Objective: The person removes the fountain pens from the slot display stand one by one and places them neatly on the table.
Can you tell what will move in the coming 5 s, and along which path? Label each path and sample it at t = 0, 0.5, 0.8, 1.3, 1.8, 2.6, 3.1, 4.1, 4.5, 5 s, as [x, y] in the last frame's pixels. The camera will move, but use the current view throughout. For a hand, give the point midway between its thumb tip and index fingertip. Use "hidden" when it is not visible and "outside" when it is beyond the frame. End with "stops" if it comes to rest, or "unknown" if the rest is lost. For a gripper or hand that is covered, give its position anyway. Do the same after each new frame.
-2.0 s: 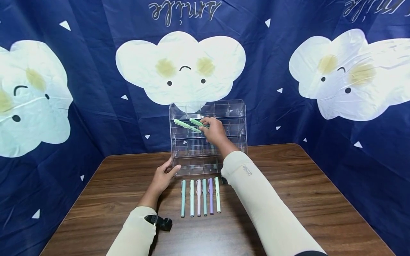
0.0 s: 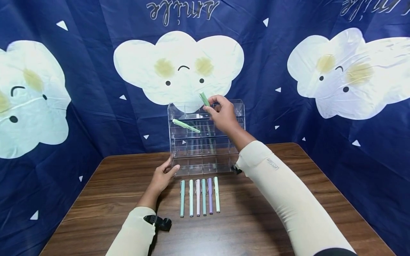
green fountain pen: [208, 107] [213, 120] [215, 134] [219, 152] [221, 169] [224, 185] [224, 189] [224, 192] [223, 192] [224, 196]
right hand: [200, 105] [206, 121] [208, 133] [210, 141] [211, 157] [215, 174] [214, 179] [213, 183] [213, 182] [211, 177]

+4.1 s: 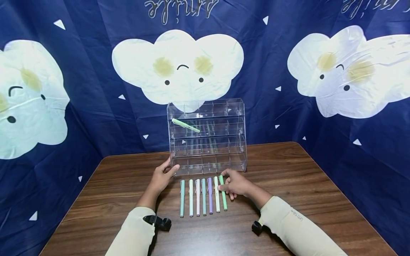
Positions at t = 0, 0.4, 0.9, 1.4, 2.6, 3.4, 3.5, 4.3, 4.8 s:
pale green fountain pen: [186, 125] [186, 125] [186, 125] [186, 125] [186, 125] [186, 125] [185, 126] [186, 126] [186, 113]
right hand: [213, 183] [213, 182] [210, 176] [206, 167] [184, 128] [178, 122] [177, 123] [177, 124] [179, 113]

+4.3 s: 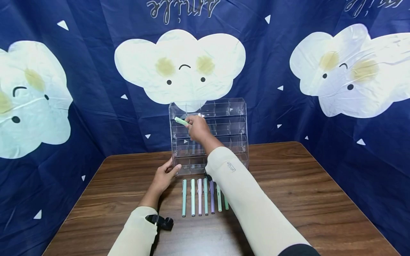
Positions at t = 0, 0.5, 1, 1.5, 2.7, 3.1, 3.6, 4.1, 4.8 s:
pale green fountain pen: [188, 125] [188, 113] [201, 101] [211, 110] [229, 165] [232, 178] [233, 186] [232, 190] [231, 191]
right hand: [179, 124] [181, 113] [195, 97] [206, 106] [221, 155] [223, 167] [223, 175] [223, 178] [223, 179]

